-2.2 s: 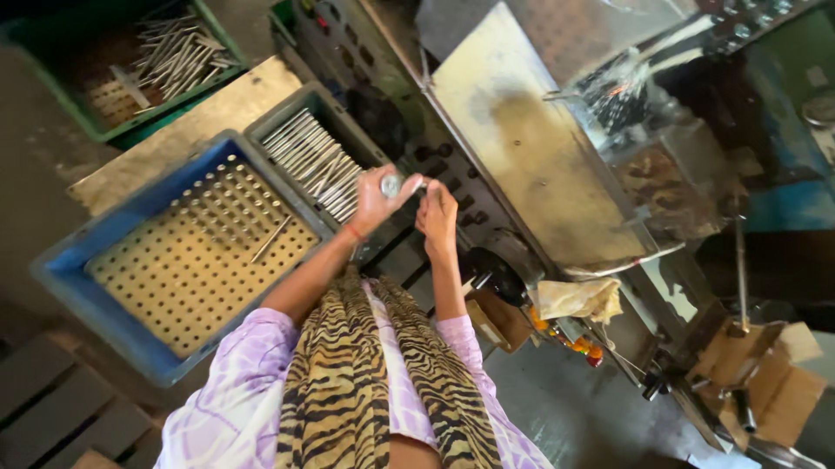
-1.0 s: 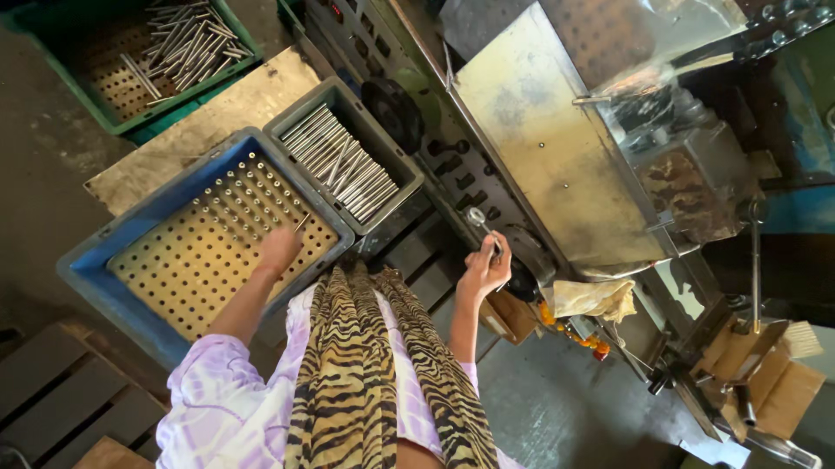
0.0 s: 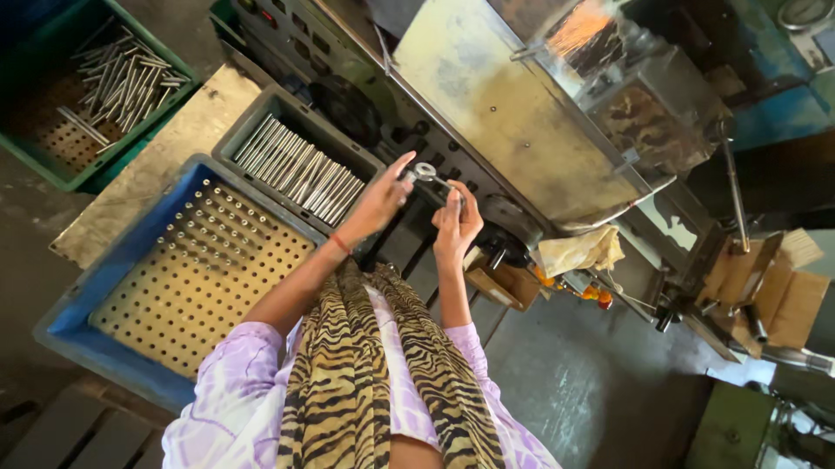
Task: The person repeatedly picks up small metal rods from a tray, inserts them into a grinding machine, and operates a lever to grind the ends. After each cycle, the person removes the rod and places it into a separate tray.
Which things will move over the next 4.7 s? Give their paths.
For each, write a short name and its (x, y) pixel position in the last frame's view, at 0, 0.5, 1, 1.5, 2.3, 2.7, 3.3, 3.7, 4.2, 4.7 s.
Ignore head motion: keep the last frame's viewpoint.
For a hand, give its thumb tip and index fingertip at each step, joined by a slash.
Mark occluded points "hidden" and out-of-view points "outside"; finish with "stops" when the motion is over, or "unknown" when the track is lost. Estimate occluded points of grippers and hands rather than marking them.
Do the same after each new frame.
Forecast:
ring-shaped steel clamp with screw: (425, 173) (448, 183) (468, 196) (505, 203) (544, 209) (526, 211) (507, 178) (585, 70) (579, 1) (570, 1)
steel rod: (403, 179) (442, 189) (469, 203) (502, 211) (515, 236) (513, 227) (475, 205) (556, 107) (586, 36) (576, 36)
small metal wrench: (458, 201) (474, 211) (488, 214) (524, 233) (556, 251) (536, 244) (528, 223) hidden hidden hidden
long steel lever: (735, 195) (735, 195) (735, 195) (735, 195) (735, 195) (735, 195) (735, 195) (735, 195) (720, 206) (718, 206)
left hand: (407, 188)/(410, 162) (456, 195)/(454, 175) (478, 215)/(479, 192) (524, 219)/(515, 208) (553, 222)/(546, 220) (541, 224)/(533, 219) (516, 189)/(510, 189) (597, 77)/(586, 79) outside outside
right hand: (454, 194)/(449, 184) (473, 204)/(474, 196) (499, 213)/(477, 223) (522, 232)/(521, 223) (543, 255)/(538, 259) (544, 257)/(546, 268) (518, 223)/(517, 231) (699, 188)/(694, 198) (744, 217)/(729, 234) (741, 223)/(725, 241)

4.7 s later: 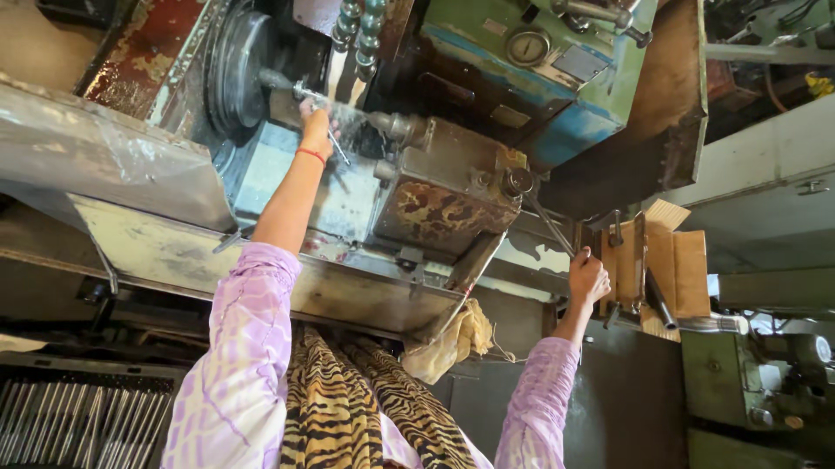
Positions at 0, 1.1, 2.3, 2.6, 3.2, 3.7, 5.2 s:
ring-shaped steel clamp with screw: (311, 106) (319, 89) (300, 92) (299, 92) (298, 84) (298, 84) hidden
ring-shaped steel clamp with screw: (300, 90) (311, 93) (288, 96) (287, 95) (289, 71) (262, 208) (62, 390)
steel rod: (333, 138) (347, 110) (331, 104) (331, 105) (332, 102) (332, 102) hidden
steel rod: (333, 104) (339, 113) (321, 108) (321, 107) (321, 101) (256, 216) (73, 399)
left hand: (331, 92)/(319, 81) (349, 89)/(325, 77) (327, 78)/(298, 75) (324, 75)/(296, 72) (312, 56)/(301, 62) (291, 209)/(276, 219) (95, 368)/(107, 376)
right hand: (587, 241)/(584, 258) (594, 242)/(587, 259) (582, 250)/(579, 267) (583, 258)/(582, 268) (535, 329)/(540, 334) (461, 366)/(461, 369) (113, 367)/(114, 359)

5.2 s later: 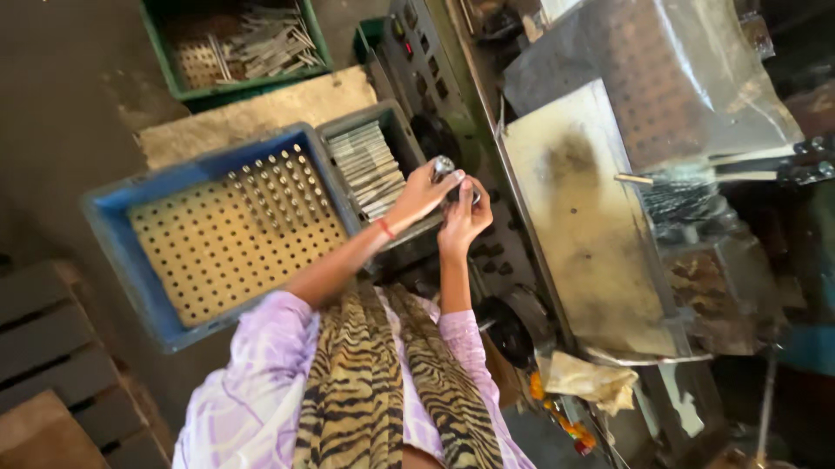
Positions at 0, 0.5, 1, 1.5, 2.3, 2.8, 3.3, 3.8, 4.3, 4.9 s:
ring-shaped steel clamp with screw: (442, 167) (533, 240) (497, 265) (461, 240) (458, 232) (447, 260) (470, 241) (479, 260) (491, 261) (486, 268)
steel rod: (434, 176) (367, 175) hidden hidden hidden hidden hidden hidden hidden hidden
steel rod: hidden hidden (280, 226) (287, 214) (440, 235) (441, 261) (428, 260) (466, 264) (454, 272) (460, 278)
left hand: (463, 173)/(449, 182) (371, 184)/(372, 185) (288, 227)/(284, 220) (293, 199)/(287, 203) (455, 244)/(463, 220) (447, 271)/(454, 254) (481, 253)/(480, 250) (490, 280)/(490, 264) (496, 275)/(499, 269) (494, 289)/(494, 278)
right hand: (469, 183)/(467, 178) (544, 264)/(543, 260) (508, 285)/(508, 281) (474, 259)/(477, 254) (482, 251)/(478, 243) (471, 257)/(458, 261) (484, 266)/(490, 269) (496, 297)/(497, 286) (478, 310)/(473, 313) (503, 323)/(499, 339)

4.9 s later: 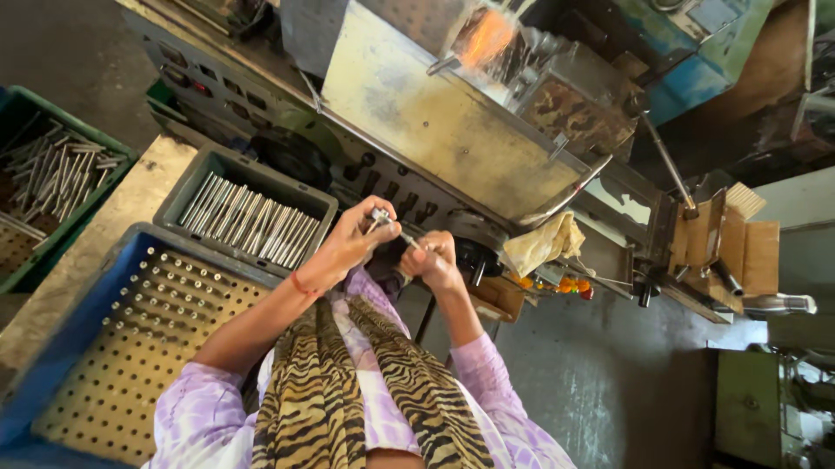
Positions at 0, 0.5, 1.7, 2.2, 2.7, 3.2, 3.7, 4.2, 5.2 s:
ring-shaped steel clamp with screw: hidden hidden (478, 4) (478, 4) (478, 4) (478, 4) (477, 5) outside (470, 0)
ring-shaped steel clamp with screw: (380, 218) (343, 208) (506, 49) (472, 33) (467, 34) (470, 34) (477, 33) (498, 8) (466, 8)
steel rod: (365, 241) (324, 255) (488, 87) (476, 68) (467, 85) (474, 71) (478, 61) (502, 40) (483, 30)
long steel lever: (668, 162) (668, 162) (664, 157) (655, 169) (656, 169) (656, 168) (654, 171) (662, 165) (664, 159)
left hand: (398, 229)/(392, 220) (339, 210)/(337, 211) (514, 40)/(502, 43) (494, 23)/(479, 18) (489, 24)/(482, 21) (487, 30)/(485, 21) (490, 20)/(480, 11) (516, 22)/(502, 4) (492, 11)/outside
right hand: (424, 249)/(434, 264) (407, 248)/(416, 256) (679, 169)/(682, 180) (682, 188)/(672, 208) (683, 193)/(671, 210) (684, 194)/(669, 213) (679, 199)/(667, 216) (687, 194)/(673, 212) (675, 199)/(669, 214)

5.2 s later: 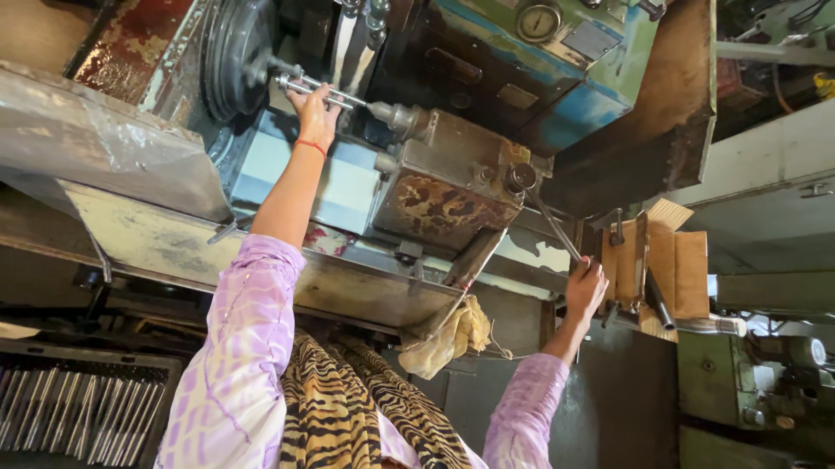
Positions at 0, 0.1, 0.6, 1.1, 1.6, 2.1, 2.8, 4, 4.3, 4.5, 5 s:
ring-shaped steel clamp with screw: (283, 82) (283, 84) (293, 111) (189, 284) (108, 357) (87, 421) (54, 449) outside outside outside (33, 448)
steel rod: (317, 95) (316, 95) (309, 150) (186, 288) (106, 362) (81, 425) (47, 451) (38, 467) outside outside (82, 456)
small metal wrench: hidden hidden hidden hidden (277, 305) (169, 378) (184, 388) (137, 403) (151, 390) (155, 396) (178, 381)
left hand: (329, 75)/(299, 62) (328, 75)/(299, 64) (327, 116)/(326, 126) (224, 270)/(208, 281) (105, 316)/(106, 292) (80, 364)/(80, 355) (64, 373)/(61, 397) (100, 395)/(103, 425) (97, 404)/(93, 436) (93, 421)/(91, 443) (126, 396)/(123, 402)
right hand: (587, 252)/(585, 263) (592, 254)/(591, 262) (459, 357)/(449, 361) (455, 273)/(460, 273) (284, 299)/(272, 290) (158, 381)/(166, 379) (187, 384)/(196, 380) (131, 397)/(139, 402) (155, 382)/(154, 392) (148, 386)/(145, 391) (154, 379)/(155, 368)

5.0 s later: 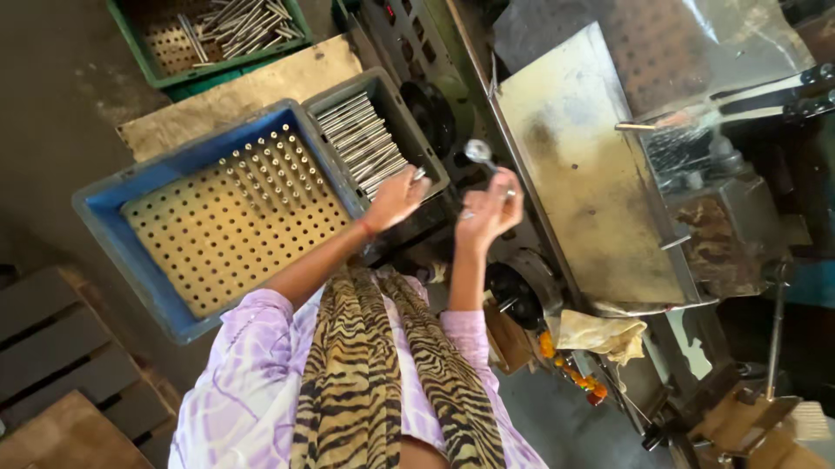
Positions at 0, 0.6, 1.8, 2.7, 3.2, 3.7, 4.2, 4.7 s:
ring-shaped steel clamp with screw: (479, 152) (523, 229) (443, 192) (465, 210) (475, 221) (488, 231) (481, 222) (442, 216)
steel rod: hidden (275, 194) (419, 222) (454, 216) (464, 227) (453, 259) (442, 252) (401, 238)
small metal wrench: (506, 193) (537, 264) (467, 218) (484, 242) (493, 257) (501, 271) stops
left hand: (428, 178)/(418, 179) (284, 202)/(278, 177) (448, 205)/(450, 186) (482, 228)/(477, 219) (493, 241)/(489, 233) (500, 246)/(494, 239) (499, 238)/(488, 233) (448, 216)/(443, 214)
right hand: (502, 179)/(499, 175) (537, 250)/(535, 246) (466, 216)/(465, 207) (484, 242)/(486, 235) (489, 255)/(494, 249) (492, 284)/(497, 291) (501, 265)/(488, 270) (487, 276)/(498, 274)

